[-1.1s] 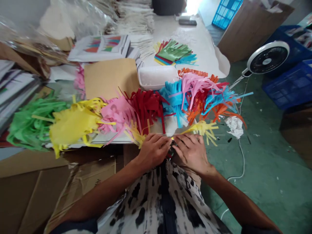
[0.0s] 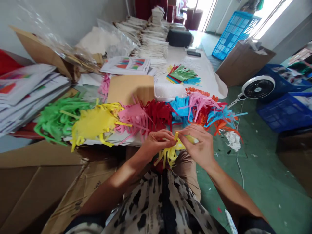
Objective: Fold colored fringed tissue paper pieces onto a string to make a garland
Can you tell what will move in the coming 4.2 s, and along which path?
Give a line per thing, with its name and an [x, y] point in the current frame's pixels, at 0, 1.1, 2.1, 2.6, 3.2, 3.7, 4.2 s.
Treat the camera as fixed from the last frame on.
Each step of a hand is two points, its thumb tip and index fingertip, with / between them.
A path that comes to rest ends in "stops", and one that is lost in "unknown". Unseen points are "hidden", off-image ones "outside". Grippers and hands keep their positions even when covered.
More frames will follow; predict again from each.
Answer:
yellow fringed tissue paper piece: [175, 147] [151, 145] [144, 154] [135, 165] [134, 159] [134, 144] [140, 141]
left hand: [179, 143]/[175, 144] [148, 138]/[149, 142] [150, 143]/[150, 150] [139, 145]/[140, 156] [142, 137]/[137, 137] [149, 137]/[144, 137] [154, 136]/[149, 130]
right hand: [179, 133]/[177, 135] [160, 93]/[160, 93] [165, 93]/[166, 93] [163, 94]/[166, 91] [157, 113]/[158, 113] [154, 131]/[155, 129] [158, 128]/[159, 129]

